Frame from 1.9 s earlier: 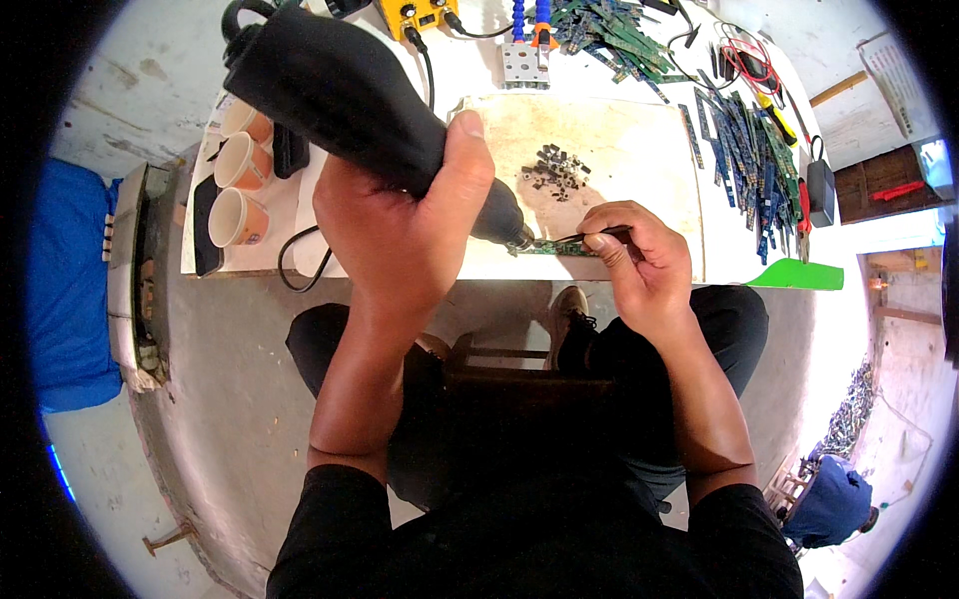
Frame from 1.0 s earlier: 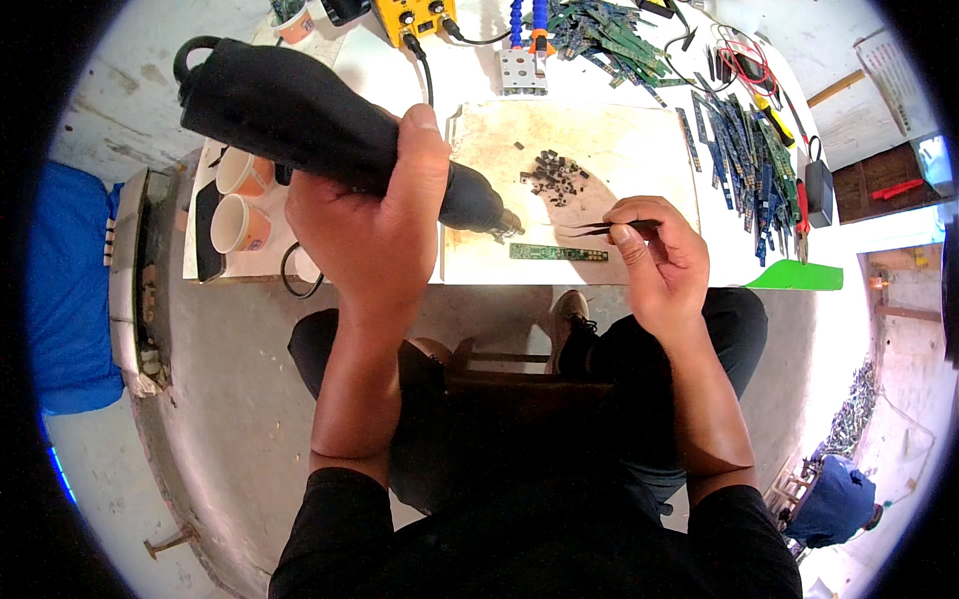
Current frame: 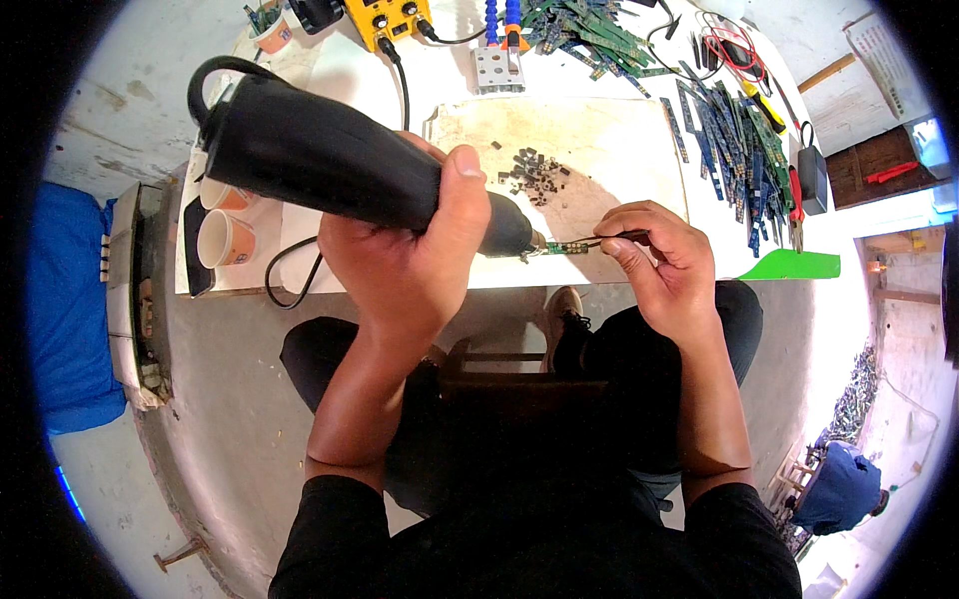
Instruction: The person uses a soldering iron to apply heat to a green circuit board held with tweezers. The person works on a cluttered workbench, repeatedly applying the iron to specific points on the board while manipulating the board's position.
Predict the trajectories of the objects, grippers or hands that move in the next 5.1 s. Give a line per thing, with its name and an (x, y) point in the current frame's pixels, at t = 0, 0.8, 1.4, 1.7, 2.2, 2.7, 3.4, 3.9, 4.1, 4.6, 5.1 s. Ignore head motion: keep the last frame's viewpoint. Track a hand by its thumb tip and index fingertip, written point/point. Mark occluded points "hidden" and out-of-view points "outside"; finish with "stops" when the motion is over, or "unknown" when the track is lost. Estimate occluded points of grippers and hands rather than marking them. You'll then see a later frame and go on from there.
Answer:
black hot air gun: (360, 165) (359, 162) (361, 162) (362, 162) (356, 162) (356, 163) (380, 164) (380, 100) (392, 105) (403, 108) (391, 109)
black curved tweezers: (602, 238) (601, 231) (601, 234) (598, 234) (591, 241) (603, 225) (612, 190) (623, 167) (619, 166) (632, 167) (662, 180)
left hand: (467, 159)/(452, 166) (452, 161)/(435, 160) (447, 161)/(439, 160) (452, 162)/(442, 161) (467, 155)/(453, 163) (462, 152)/(449, 160) (420, 128)/(419, 145) (449, 60)/(425, 88) (454, 44)/(441, 88) (455, 54)/(440, 88) (426, 78)/(415, 100)
right hand: (607, 244)/(609, 236) (608, 237)/(605, 225) (607, 242)/(604, 226) (607, 240)/(604, 226) (599, 246)/(596, 236) (609, 234)/(605, 218) (618, 190)/(608, 179) (625, 169)/(614, 155) (622, 164)/(612, 150) (642, 162)/(629, 149) (664, 185)/(662, 169)

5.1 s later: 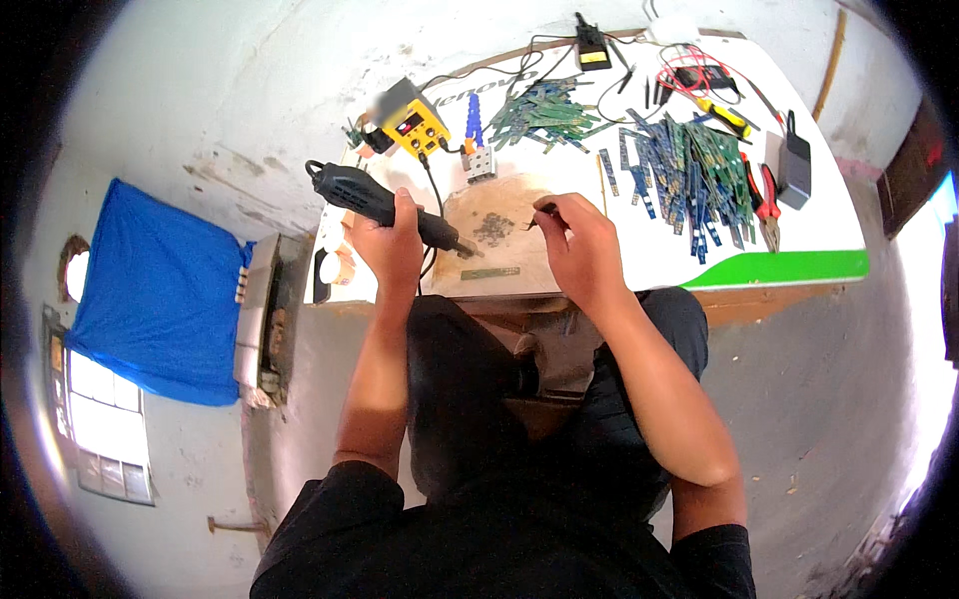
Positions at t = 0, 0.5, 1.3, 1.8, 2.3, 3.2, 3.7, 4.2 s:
black hot air gun: (387, 207) (283, 288) (373, 260) (355, 263) (385, 256) (396, 319) (412, 314) (407, 317)
black curved tweezers: (541, 216) (549, 220) (499, 216) (352, 215) (384, 210) (398, 255) stops
left hand: (398, 191)/(400, 200) (281, 266)/(289, 273) (377, 243)/(390, 242) (388, 243)/(366, 224) (360, 264)/(341, 226) (409, 284)/(380, 257) (386, 294)/(381, 296) (432, 359)/(421, 336)
right hand: (542, 218)/(540, 208) (556, 219)/(557, 212) (501, 226)/(498, 218) (387, 267)/(358, 228) (416, 277)/(388, 224) (432, 314)/(399, 273) (445, 314)/(411, 268) (444, 307)/(405, 268)

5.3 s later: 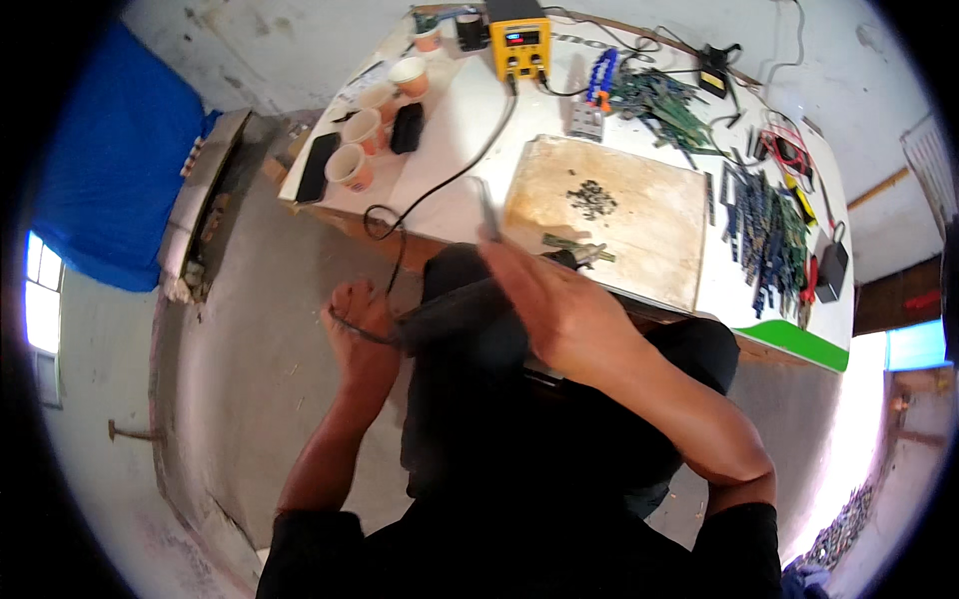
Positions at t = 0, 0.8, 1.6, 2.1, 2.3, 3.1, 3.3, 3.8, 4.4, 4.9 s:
black hot air gun: (477, 307) (448, 276) (445, 235) (450, 228) (454, 230) (450, 225) (451, 222) stops
black curved tweezers: (489, 214) (486, 175) (628, 237) (641, 228) (639, 230) (621, 245) (616, 244) stops
left hand: (390, 313)/(386, 297) (511, 283)/(483, 228) (496, 212)/(500, 217) (492, 204)/(493, 203) (517, 214)/(509, 206) (521, 214)/(510, 208) (519, 212)/(509, 207) (518, 208)/(513, 202) (514, 204)/(504, 202) (512, 205)/(499, 200)
right hand: (520, 306)/(495, 241) (512, 274)/(487, 193) (633, 240)/(631, 227) (645, 226)/(643, 219) (647, 228)/(645, 219) (621, 250)/(624, 240) (619, 250)/(621, 239) (623, 246)/(626, 236) (617, 249)/(620, 239) (615, 250)/(617, 239)

